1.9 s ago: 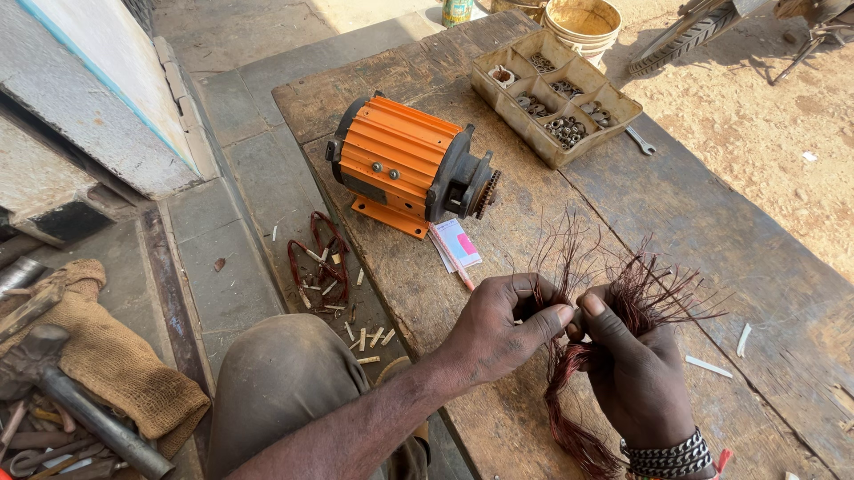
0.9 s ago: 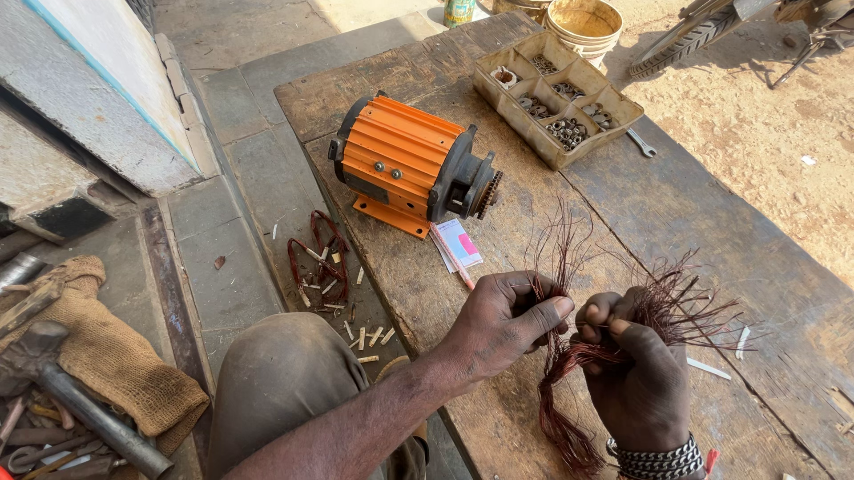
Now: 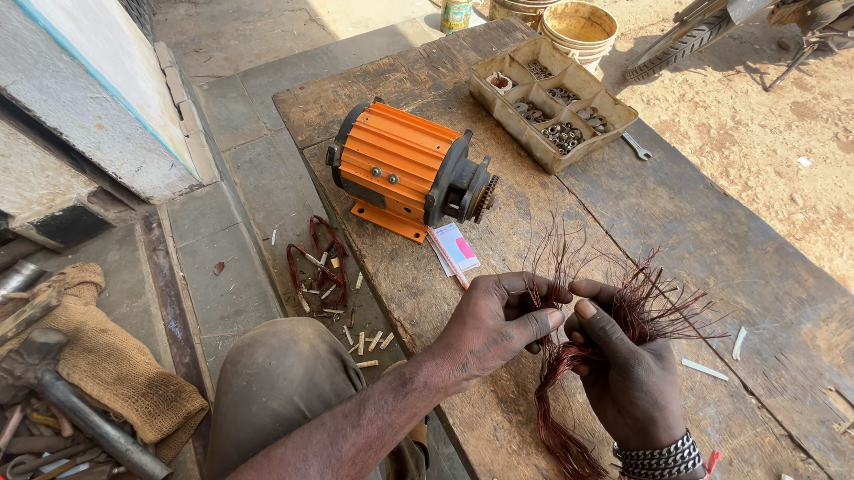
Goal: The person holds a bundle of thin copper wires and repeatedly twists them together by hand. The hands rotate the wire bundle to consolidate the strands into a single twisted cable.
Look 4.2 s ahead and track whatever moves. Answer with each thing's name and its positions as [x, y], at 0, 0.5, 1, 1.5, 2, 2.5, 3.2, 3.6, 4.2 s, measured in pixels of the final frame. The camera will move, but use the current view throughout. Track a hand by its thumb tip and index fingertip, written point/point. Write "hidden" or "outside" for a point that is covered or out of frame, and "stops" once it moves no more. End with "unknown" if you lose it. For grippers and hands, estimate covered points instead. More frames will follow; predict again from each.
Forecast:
right hand: [592, 306]/[578, 288] [595, 310]/[580, 294] [600, 306]/[581, 298] [617, 300]/[596, 306] [597, 303]/[583, 294] [592, 312]/[578, 299] [617, 307]/[599, 303] [591, 309]/[582, 302] [615, 311]/[596, 307]

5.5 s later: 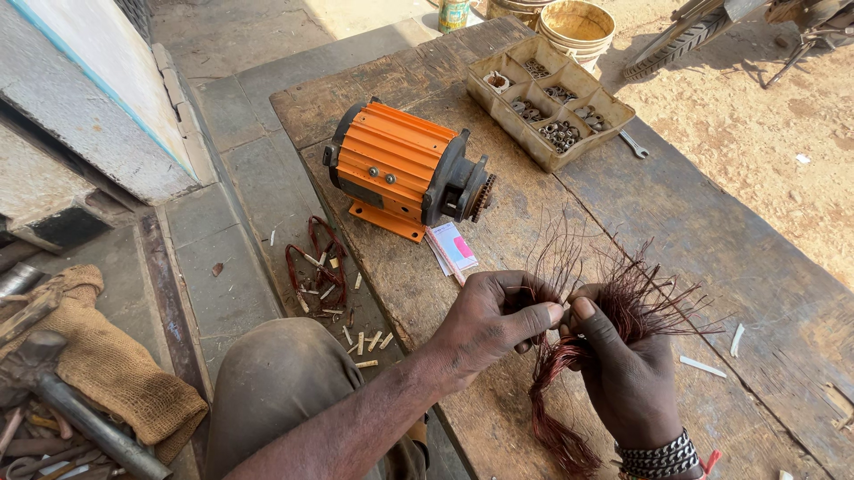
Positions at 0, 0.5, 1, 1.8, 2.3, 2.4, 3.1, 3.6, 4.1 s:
left hand: [553, 313]/[555, 309] [554, 313]/[552, 309] [555, 319]/[552, 315] [551, 306]/[548, 305] [553, 307]/[551, 307] [552, 302]/[550, 303] [551, 296]/[557, 295] [547, 316]/[555, 286] [559, 322]/[555, 304]
right hand: [589, 307]/[574, 303] [580, 309]/[570, 300] [578, 313]/[571, 303] [602, 327]/[594, 319] [589, 309]/[582, 303] [591, 308]/[578, 308] [655, 291]/[628, 319] [590, 309]/[584, 295] [581, 311]/[575, 297]

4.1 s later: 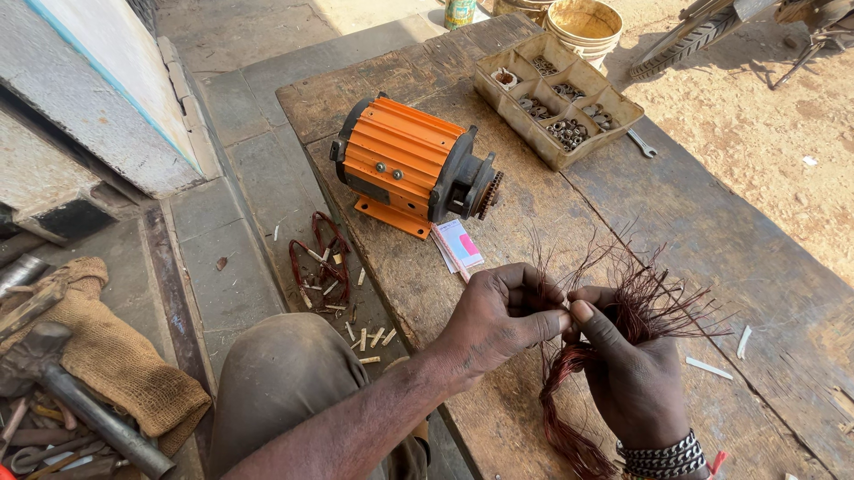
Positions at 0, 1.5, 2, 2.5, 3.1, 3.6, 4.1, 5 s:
left hand: [565, 322]/[561, 303] [558, 311]/[556, 295] [559, 311]/[559, 292] [558, 311]/[549, 278] [559, 316]/[550, 282] [557, 304]/[549, 276] [557, 316]/[549, 285] [553, 310]/[544, 280]
right hand: [587, 310]/[581, 297] [587, 308]/[575, 294] [606, 301]/[589, 302] [596, 303]/[584, 298] [594, 305]/[581, 295] [613, 306]/[596, 296] [584, 313]/[575, 304] [614, 289]/[589, 311]

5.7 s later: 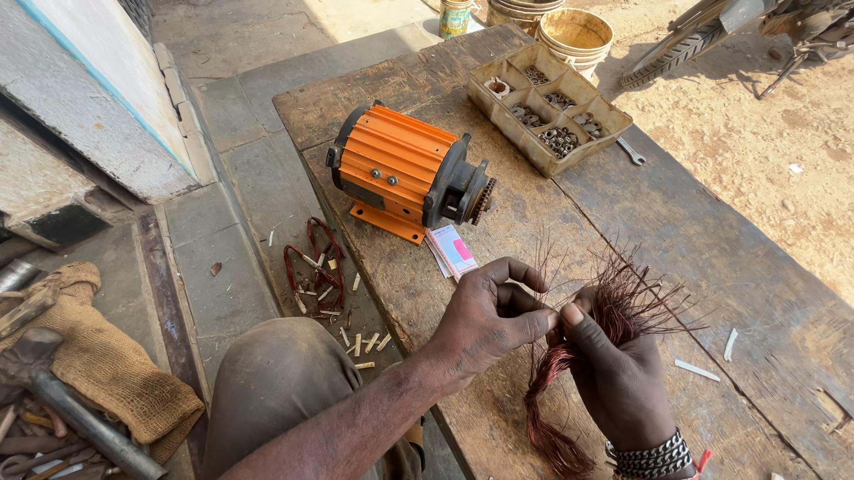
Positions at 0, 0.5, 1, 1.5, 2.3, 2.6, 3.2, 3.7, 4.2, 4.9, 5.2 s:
bundle of thin copper wires: [558, 356] [571, 350] [564, 354] [564, 354] [573, 347] [563, 355] [562, 353] [569, 347] stops
left hand: [552, 320]/[544, 291] [552, 318]/[551, 303] [550, 312]/[548, 305] [553, 313]/[554, 306] [544, 299]/[553, 289] [556, 320]/[564, 309] [551, 309]/[554, 305] stops
right hand: [578, 312]/[569, 308] [600, 301]/[579, 314] [592, 313]/[577, 304] [595, 310]/[578, 302] [622, 296]/[596, 318] [585, 317]/[575, 297] [588, 307]/[577, 296] [610, 308]/[588, 310] [611, 300]/[576, 301] [622, 301]/[593, 305] [618, 308]/[597, 291]

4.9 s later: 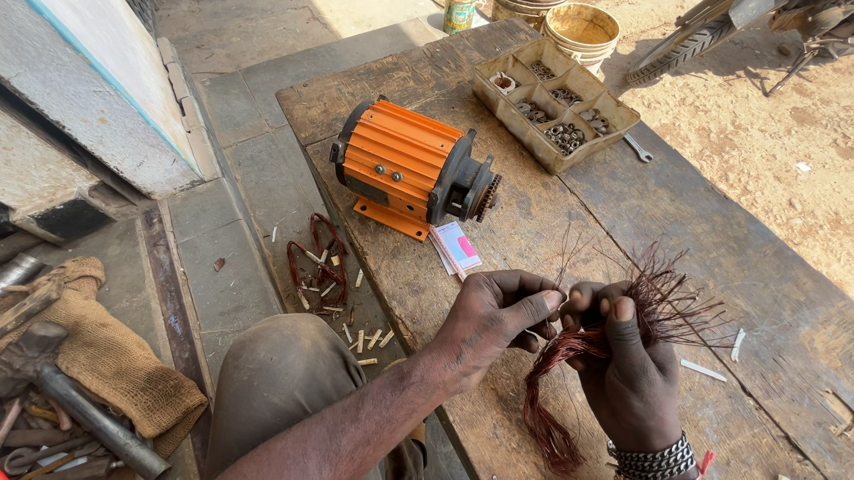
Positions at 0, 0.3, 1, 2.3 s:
left hand: [552, 299]/[556, 298] [555, 305]/[560, 300] [561, 311]/[567, 310] [564, 318]/[566, 317]
right hand: [629, 300]/[600, 304] [625, 307]/[603, 290] [594, 308]/[587, 305] [592, 311]/[576, 303]

